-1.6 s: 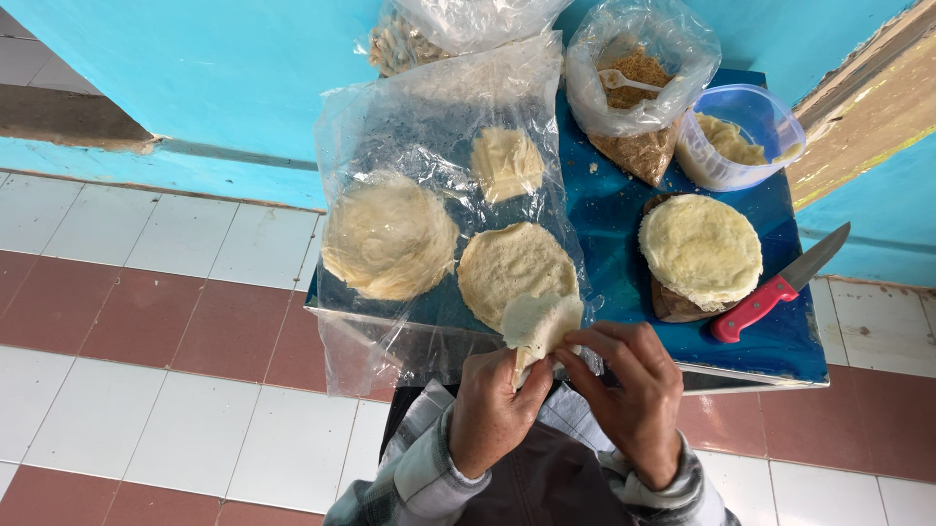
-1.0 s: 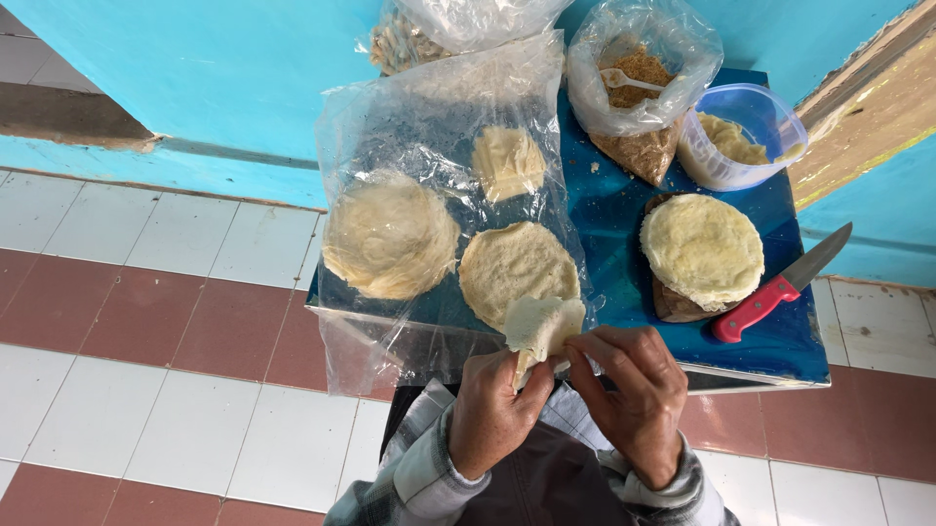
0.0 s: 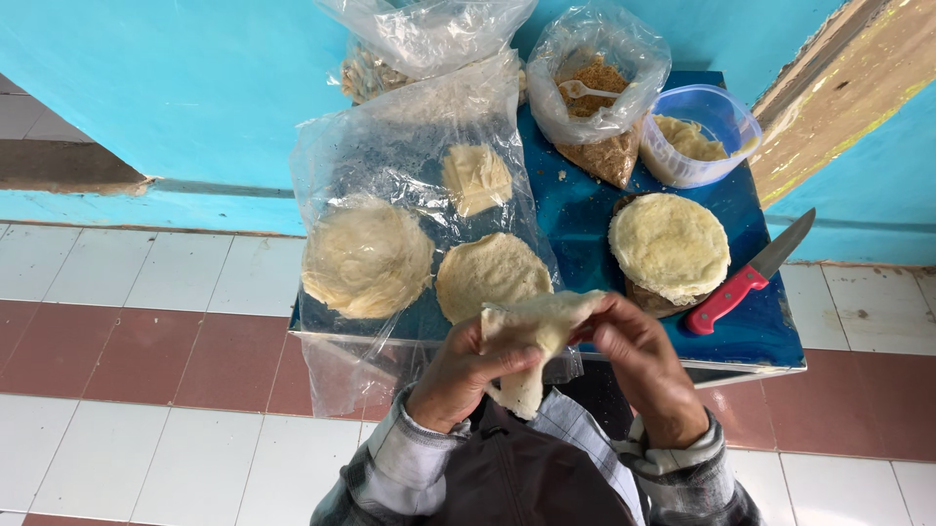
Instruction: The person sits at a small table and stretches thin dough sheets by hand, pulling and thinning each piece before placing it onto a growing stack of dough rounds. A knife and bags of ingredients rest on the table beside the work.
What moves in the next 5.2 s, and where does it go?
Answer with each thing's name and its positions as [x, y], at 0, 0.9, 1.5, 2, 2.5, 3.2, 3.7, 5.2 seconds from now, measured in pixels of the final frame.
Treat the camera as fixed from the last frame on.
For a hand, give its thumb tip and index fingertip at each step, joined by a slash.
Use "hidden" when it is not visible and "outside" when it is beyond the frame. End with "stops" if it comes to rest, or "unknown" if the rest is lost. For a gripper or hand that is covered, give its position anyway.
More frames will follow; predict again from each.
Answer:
thin dough sheet with ragged edge: [532, 336] [528, 347] [521, 334] [520, 342] [532, 355] [529, 354] [524, 345] [509, 340]
left hand: [533, 355]/[540, 330] [535, 360]/[541, 316] [533, 349]/[538, 335] [533, 352]/[534, 331] [536, 369]/[545, 349] [530, 367]/[542, 346] [542, 354]/[549, 336] [503, 342]/[496, 311]
right hand: [596, 333]/[579, 316] [580, 344]/[585, 326] [553, 351]/[559, 331] [549, 347]/[559, 333] [575, 346]/[570, 343] [565, 340]/[577, 333] [563, 346]/[585, 334] [583, 340]/[583, 325]

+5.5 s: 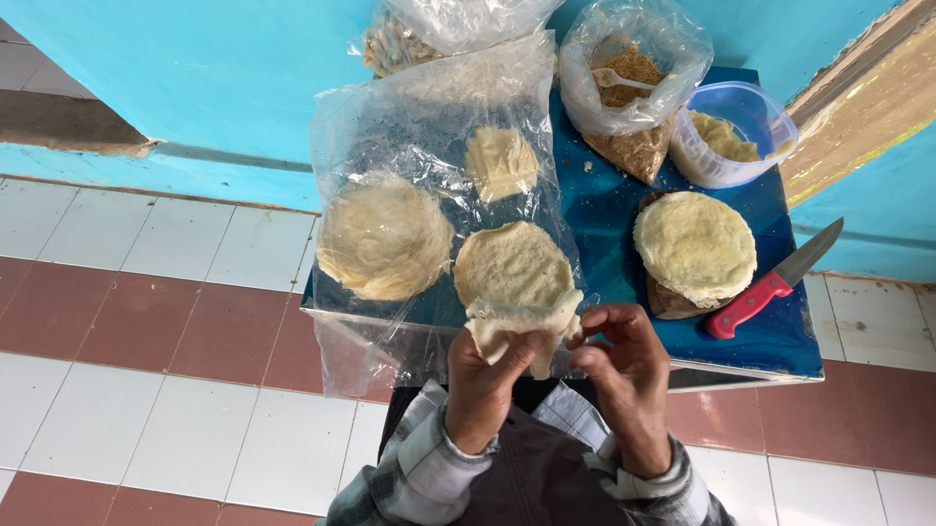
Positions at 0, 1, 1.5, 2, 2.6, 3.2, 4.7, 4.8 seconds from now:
thin dough sheet with ragged edge: [526, 326] [519, 333] [502, 299] [524, 280] [643, 253] [747, 179] [691, 242] [691, 242]
left hand: [536, 340]/[538, 315] [510, 320]/[509, 301] [517, 315]/[499, 268] [529, 294]/[530, 247] [637, 249]/[639, 213] [709, 163]/[705, 153] [589, 310]/[606, 281] [555, 307]/[569, 285]
right hand: [581, 343]/[589, 320] [575, 344]/[589, 335] [599, 333]/[610, 314] [574, 342]/[573, 318] [659, 242]/[651, 205] [778, 191]/[785, 178] [721, 312]/[714, 286] [730, 301]/[727, 276]

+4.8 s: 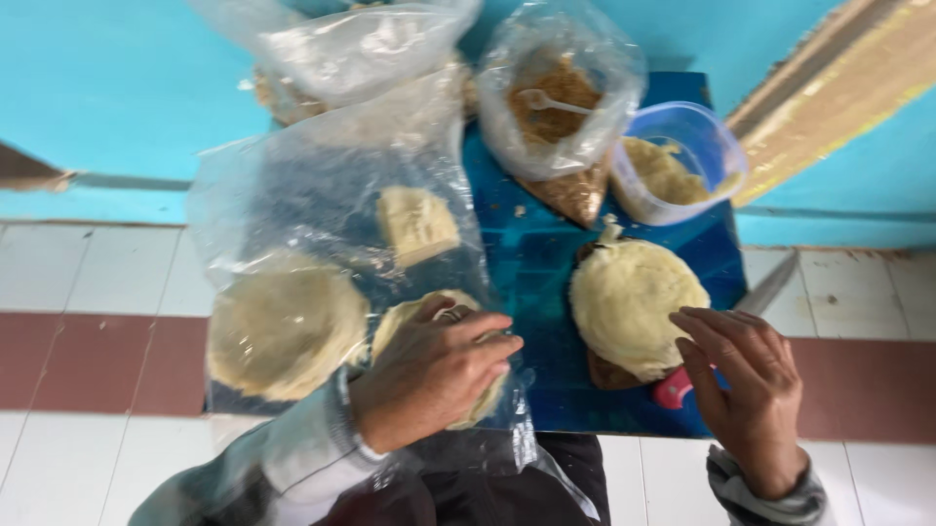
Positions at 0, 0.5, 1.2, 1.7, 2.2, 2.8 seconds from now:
thin round dough sheet: [424, 343] [424, 343] [409, 359] [408, 361] [408, 315] [506, 287]
left hand: [496, 371]/[510, 345] [422, 382]/[422, 359] [474, 441]/[477, 408] [475, 436]/[474, 406] [468, 435]/[467, 406] [497, 351]/[449, 259]
right hand: [684, 346]/[679, 321] [489, 414]/[483, 386] [475, 365]/[473, 352] [459, 375]/[445, 341] [456, 285]/[456, 274] [563, 253]/[558, 237]

